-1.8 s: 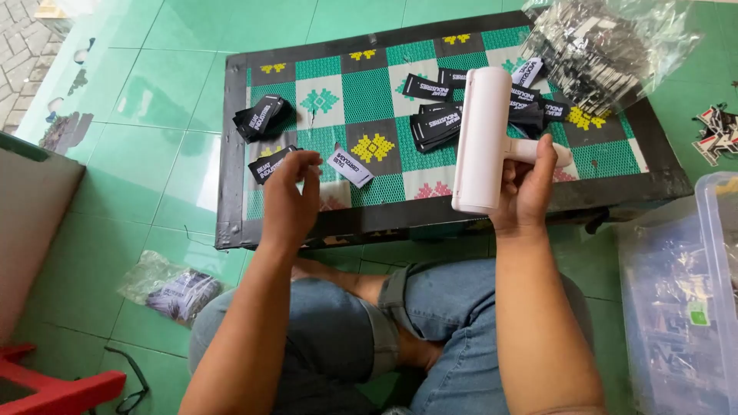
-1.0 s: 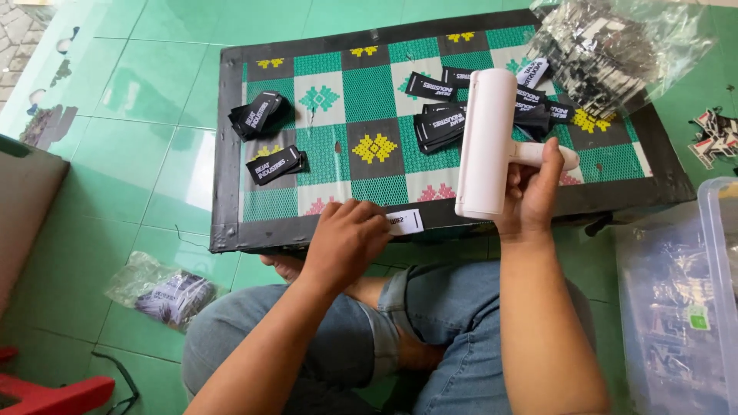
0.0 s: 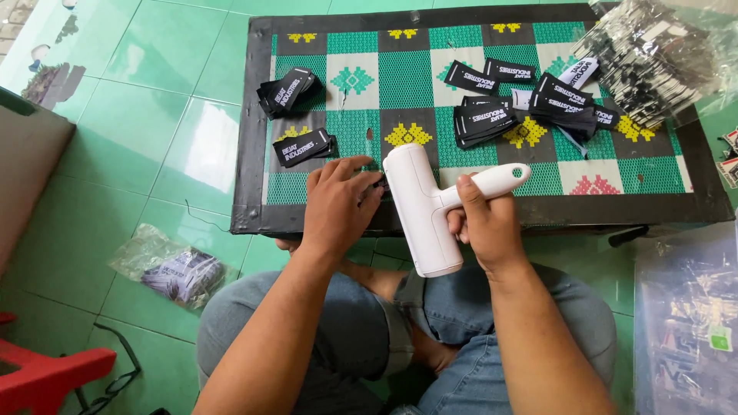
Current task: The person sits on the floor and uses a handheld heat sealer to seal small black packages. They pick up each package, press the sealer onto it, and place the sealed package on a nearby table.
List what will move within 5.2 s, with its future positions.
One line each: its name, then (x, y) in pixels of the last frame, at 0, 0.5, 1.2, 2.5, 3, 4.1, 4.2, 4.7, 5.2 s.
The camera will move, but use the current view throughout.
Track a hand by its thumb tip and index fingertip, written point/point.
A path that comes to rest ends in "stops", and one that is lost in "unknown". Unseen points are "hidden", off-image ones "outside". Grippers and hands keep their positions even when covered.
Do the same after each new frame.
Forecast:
white handheld roller: (434, 206) (453, 206) (444, 211) (446, 202) (439, 211) (447, 208) (447, 209) (429, 216) (440, 213)
right hand: (465, 175)/(450, 199) (479, 171)/(466, 209) (469, 175)/(459, 208) (484, 174)/(467, 198) (466, 176)/(455, 209) (474, 175)/(462, 201) (475, 176)/(463, 202) (455, 182)/(446, 208) (467, 177)/(458, 201)

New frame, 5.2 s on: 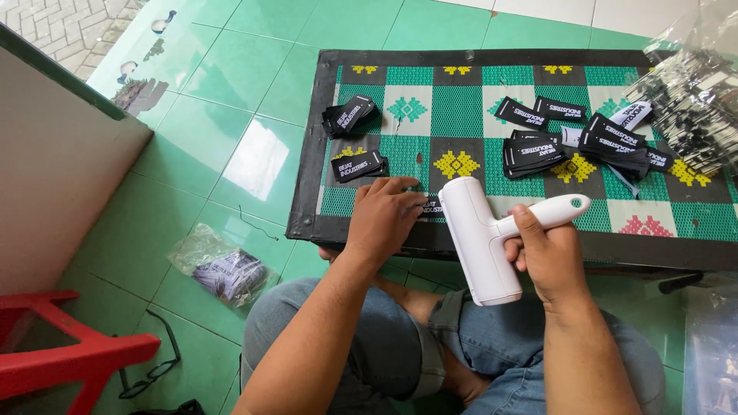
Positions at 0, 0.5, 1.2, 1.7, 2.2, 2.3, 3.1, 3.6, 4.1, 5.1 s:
white handheld roller: (490, 236) (477, 235) (508, 218) (517, 209) (514, 211) (514, 212) (513, 216) (510, 215) (498, 221) (513, 209)
black label with white back: (428, 206) (425, 206) (434, 200) (434, 195) (435, 196) (435, 195) (437, 200) stops
left hand: (419, 209)/(425, 199) (419, 209)/(424, 199) (435, 211)/(433, 202) (424, 207)/(415, 197) (425, 207)/(423, 198) (424, 208)/(423, 197) (427, 211)/(424, 202) stops
right hand: (520, 203)/(509, 226) (506, 208)/(496, 230) (557, 196)/(538, 216) (574, 193)/(552, 209) (566, 193)/(548, 206) (564, 192)/(544, 207) (565, 195)/(543, 213) (563, 192)/(540, 211) (537, 189)/(520, 215) (567, 186)/(543, 211)

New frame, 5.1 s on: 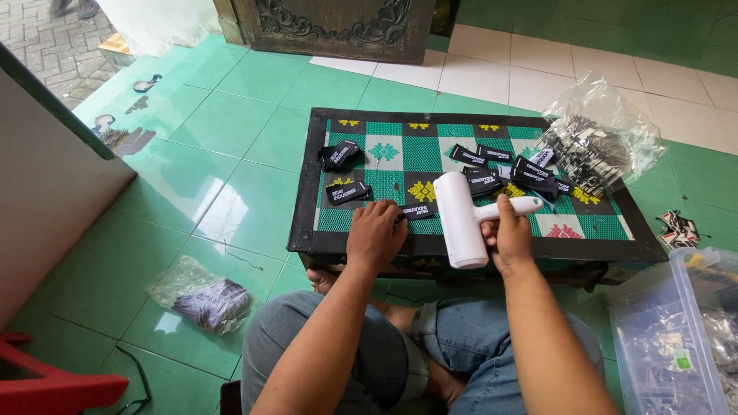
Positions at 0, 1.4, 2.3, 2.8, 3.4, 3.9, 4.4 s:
white handheld roller: (468, 218) (466, 224) (463, 231) (478, 216) (474, 218) (440, 237) (454, 236)
black label with white back: (414, 212) (415, 212) (414, 215) (433, 243) (407, 222) stops
left hand: (405, 222)/(400, 215) (404, 228)/(404, 221) (404, 225)/(403, 223) (422, 261)/(423, 245) (395, 227)/(396, 221) (400, 233)/(402, 220) (399, 233)/(401, 223)
right hand: (503, 197)/(489, 218) (500, 201)/(487, 219) (482, 201)/(476, 232) (517, 199)/(501, 220) (512, 200)/(498, 217) (466, 212)/(456, 234) (473, 208)/(465, 233)

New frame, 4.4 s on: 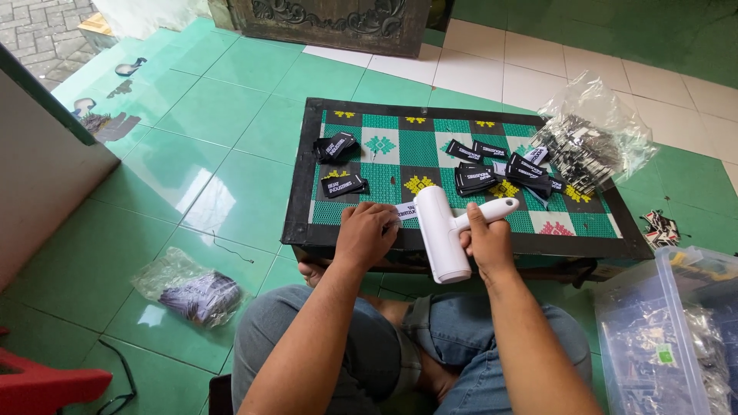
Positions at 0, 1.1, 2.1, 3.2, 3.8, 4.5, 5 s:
white handheld roller: (451, 232) (465, 217) (462, 219) (447, 235) (446, 235) (452, 240) (471, 219)
black label with white back: (402, 211) (389, 205) (415, 208) (408, 213) (406, 213) (409, 215) (426, 245)
left hand: (396, 228)/(397, 218) (395, 226)/(393, 209) (418, 239)/(408, 213) (410, 255)/(407, 218) (410, 255)/(407, 219) (410, 254)/(408, 220) (415, 255)/(418, 243)
right hand: (470, 204)/(462, 229) (500, 197)/(488, 217) (495, 198)/(482, 216) (468, 207)/(459, 241) (465, 206)/(457, 239) (469, 209)/(460, 243) (508, 200)/(493, 219)

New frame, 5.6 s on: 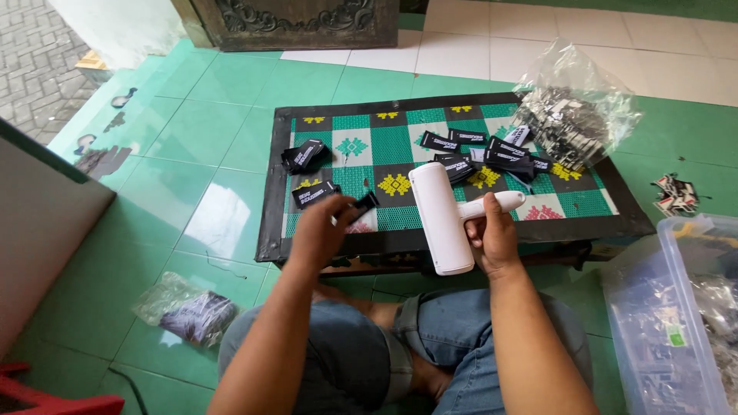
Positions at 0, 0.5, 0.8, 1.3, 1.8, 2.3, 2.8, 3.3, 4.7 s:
white handheld roller: (449, 217) (449, 214) (451, 216) (451, 216) (503, 189) (510, 185) (507, 186) (507, 188) (481, 195)
black label with white back: (360, 206) (322, 191) (320, 189) (313, 190) (326, 186) (314, 190) stops
black label with white lettering: (455, 167) (455, 167) (455, 167) (455, 167) (455, 167) (455, 167) (459, 163) (455, 166) (403, 210)
left hand: (353, 213)/(356, 204) (329, 207)/(319, 172) (317, 200)/(318, 180) (306, 199)/(307, 185) (345, 192)/(343, 171) (452, 168)/(449, 160) (453, 172)/(449, 158) (452, 177)/(442, 165) (401, 235)/(390, 206)
right hand: (490, 194)/(471, 209) (490, 190)/(468, 205) (492, 190)/(469, 203) (493, 190)/(470, 203) (550, 178)/(518, 200) (559, 178)/(527, 202) (554, 180)/(524, 197) (553, 182)/(522, 200) (535, 180)/(505, 198)

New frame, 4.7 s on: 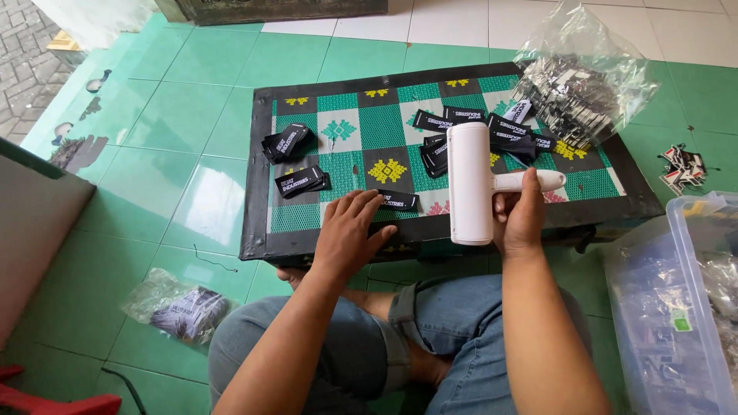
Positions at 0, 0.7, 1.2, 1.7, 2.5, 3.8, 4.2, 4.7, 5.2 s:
white handheld roller: (479, 183) (442, 207) (423, 222) (438, 220) (440, 223) (417, 225) (431, 225) (449, 217) (447, 220)
black label with white lettering: (395, 202) (384, 202) (380, 204) (385, 203) (384, 204) (376, 202) (381, 203) (383, 198) (345, 197)
left hand: (393, 228)/(381, 197) (384, 231)/(378, 206) (372, 227)/(378, 210) (372, 227)/(379, 209) (372, 227)/(377, 210) (372, 228)/(377, 209) (371, 228)/(376, 209) (372, 230)/(375, 210) (377, 230)/(369, 202)
right hand: (538, 166)/(505, 186) (484, 182)/(468, 208) (447, 191)/(440, 217) (461, 189)/(451, 218) (463, 192)/(456, 221) (440, 193)/(433, 221) (453, 190)/(445, 218) (483, 191)/(470, 216) (485, 196)/(472, 217)

